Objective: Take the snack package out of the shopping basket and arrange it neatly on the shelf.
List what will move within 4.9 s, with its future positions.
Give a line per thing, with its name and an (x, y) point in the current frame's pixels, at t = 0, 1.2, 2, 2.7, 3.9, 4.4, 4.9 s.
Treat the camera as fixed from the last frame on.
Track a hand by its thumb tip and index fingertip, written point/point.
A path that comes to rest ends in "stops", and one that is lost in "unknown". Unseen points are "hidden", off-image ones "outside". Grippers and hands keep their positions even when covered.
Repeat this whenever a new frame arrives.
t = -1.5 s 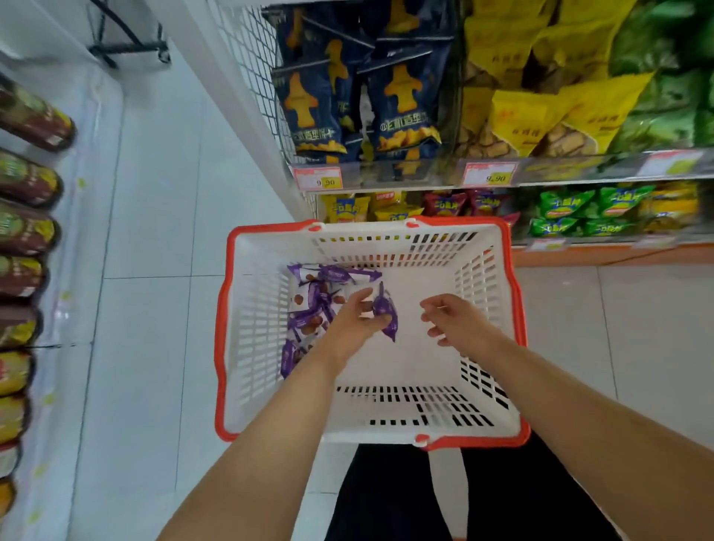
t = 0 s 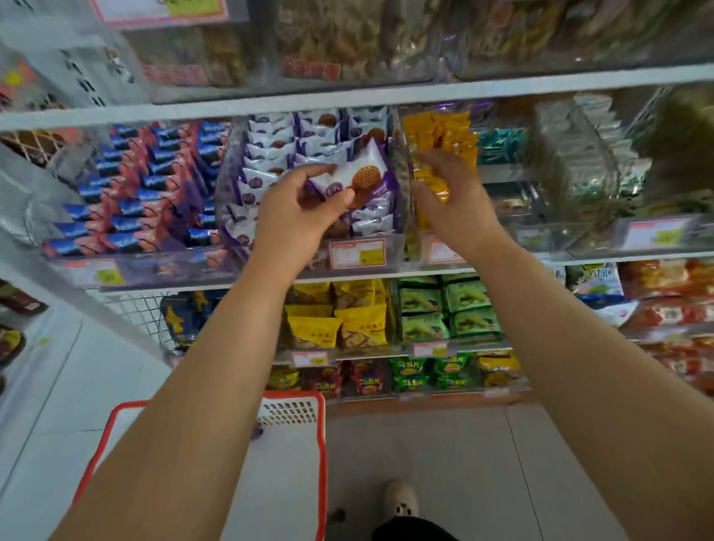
purple and white snack package: (355, 181) (370, 129) (373, 149) (366, 153) stops
purple and white snack package: hidden hidden hidden hidden (163, 507) (165, 452) (238, 372)
left hand: (350, 190)/(333, 167) (364, 124)/(348, 110) (357, 144)/(355, 134) (304, 265)/(307, 256) (161, 496)/(168, 491) (172, 446)/(177, 438) (241, 386)/(236, 351)
right hand: (411, 183)/(412, 159) (404, 186)/(404, 155) (403, 184)/(404, 152) (354, 254)/(352, 238) (231, 457)/(230, 443) (200, 454)/(182, 451) (254, 353)/(247, 354)

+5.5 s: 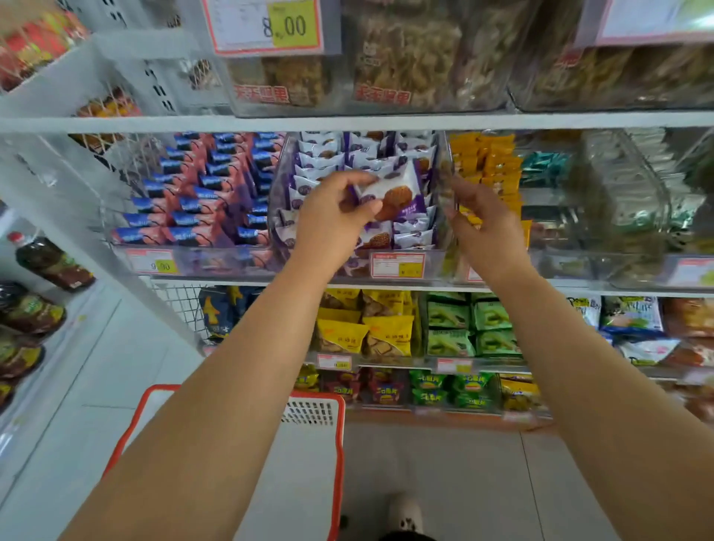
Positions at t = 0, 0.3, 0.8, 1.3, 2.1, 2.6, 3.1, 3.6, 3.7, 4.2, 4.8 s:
purple and white snack package: (392, 194) (412, 146) (416, 148) (419, 174) (403, 181) (402, 183) (403, 182) (403, 183) (404, 185) (402, 188) (413, 184)
left hand: (378, 204)/(376, 181) (394, 144)/(386, 140) (397, 141)/(391, 138) (394, 164)/(399, 175) (377, 181)/(370, 177) (379, 163)/(358, 163) (372, 171)/(364, 172) (369, 173)/(366, 155) (368, 180)/(361, 165) (352, 216)/(351, 202) (329, 235)/(325, 195)
right hand: (450, 206)/(450, 185) (446, 213)/(446, 199) (449, 215)/(447, 199) (450, 217)/(446, 201) (425, 185)/(409, 166) (420, 191)/(411, 176) (419, 189)/(414, 180) (421, 190)/(417, 187) (422, 192)/(421, 189) (424, 190)/(423, 183) (374, 243)/(363, 212)

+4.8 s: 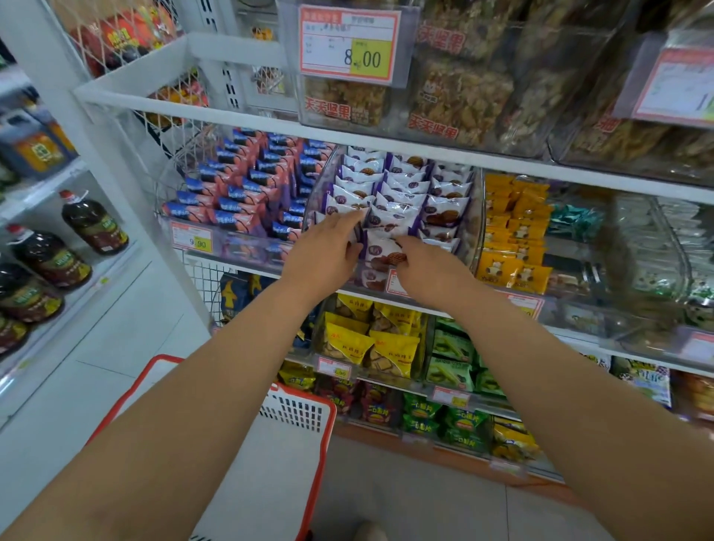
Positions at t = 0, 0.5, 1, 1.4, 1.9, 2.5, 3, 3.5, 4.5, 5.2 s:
purple and white snack package: hidden hidden hidden hidden hidden hidden hidden hidden (124, 475) (167, 427)
left hand: (356, 244)/(360, 207) (364, 254)/(368, 232) (376, 226)/(382, 202) (376, 207)/(379, 184) (384, 200)/(388, 176) (401, 200)/(401, 179) (397, 203)/(397, 175) (351, 252)/(358, 231) (111, 480)/(122, 465) (161, 427)/(177, 420)
right hand: (397, 259)/(392, 229) (421, 256)/(398, 218) (431, 234)/(423, 220) (443, 204)/(433, 169) (439, 195)/(429, 159) (424, 206)/(426, 160) (424, 215)/(434, 170) (392, 266)/(393, 237) (183, 489)/(185, 482) (177, 468)/(163, 455)

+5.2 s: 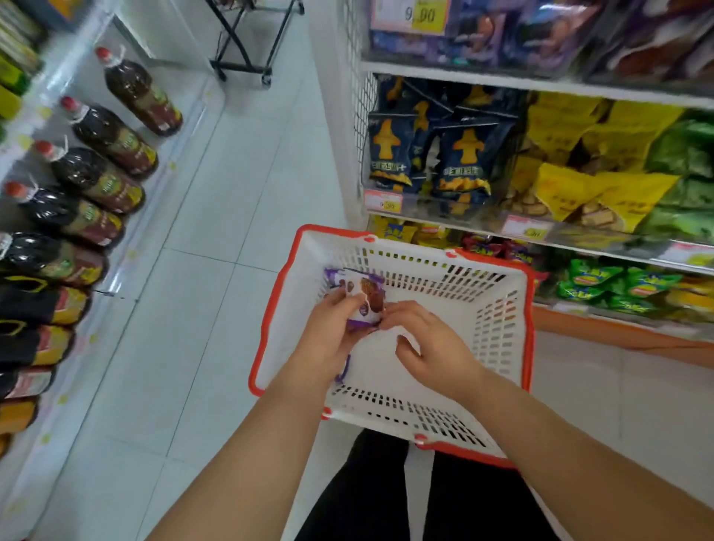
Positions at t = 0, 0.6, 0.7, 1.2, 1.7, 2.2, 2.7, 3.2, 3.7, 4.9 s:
purple and white snack package: (364, 299) (653, 174) outside outside outside outside outside stops
left hand: (363, 298)/(372, 291) (659, 185)/(642, 147) outside outside outside outside outside (666, 55)/(690, 43) (319, 321)/(332, 313) (401, 283)/(397, 268)
right hand: (401, 339)/(379, 326) (684, 175)/(694, 165) outside outside outside outside outside outside (401, 322)/(395, 320) (428, 283)/(422, 273)

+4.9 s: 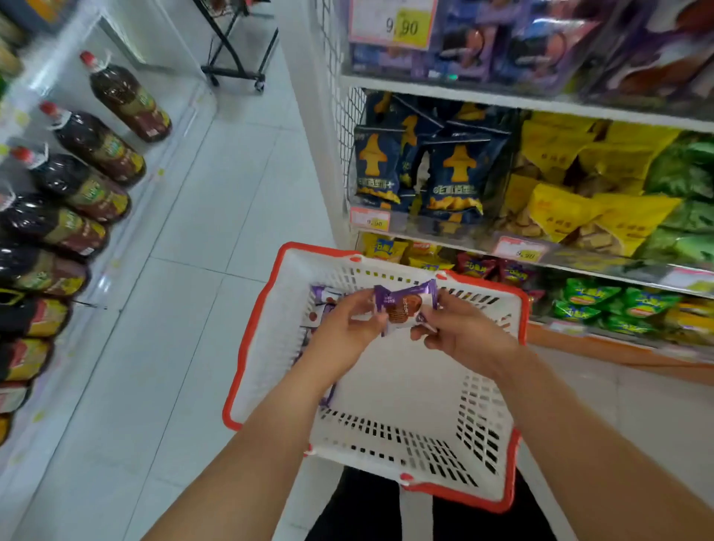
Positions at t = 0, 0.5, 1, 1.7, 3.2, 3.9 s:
purple and white snack package: (404, 305) (645, 209) outside outside outside outside
left hand: (386, 311)/(383, 293) (641, 238)/(638, 174) outside outside outside outside
right hand: (416, 311)/(410, 300) (665, 207)/(681, 186) outside outside outside outside

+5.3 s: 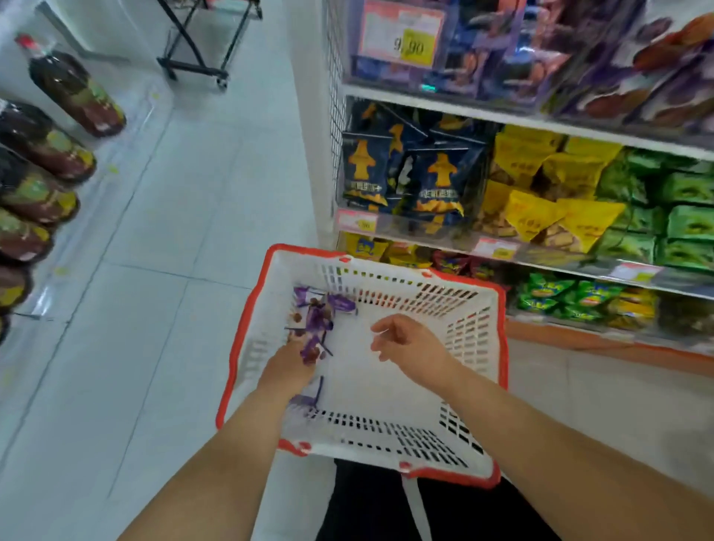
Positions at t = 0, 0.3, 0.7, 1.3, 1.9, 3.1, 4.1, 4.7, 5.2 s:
purple and white snack package: (306, 344) (306, 344) (312, 345) (464, 283) (655, 134) (622, 62) (592, 77) (630, 64) (630, 64)
left hand: (311, 363)/(310, 358) (315, 371)/(326, 335) (314, 356)/(314, 343) (483, 281)/(468, 272) outside outside outside (516, 182)/(535, 174) (310, 337)/(314, 340)
right hand: (376, 340)/(372, 333) (385, 337)/(386, 331) (400, 355)/(399, 345) (485, 281)/(491, 276) outside outside outside (590, 230)/(608, 228) (396, 310)/(393, 311)

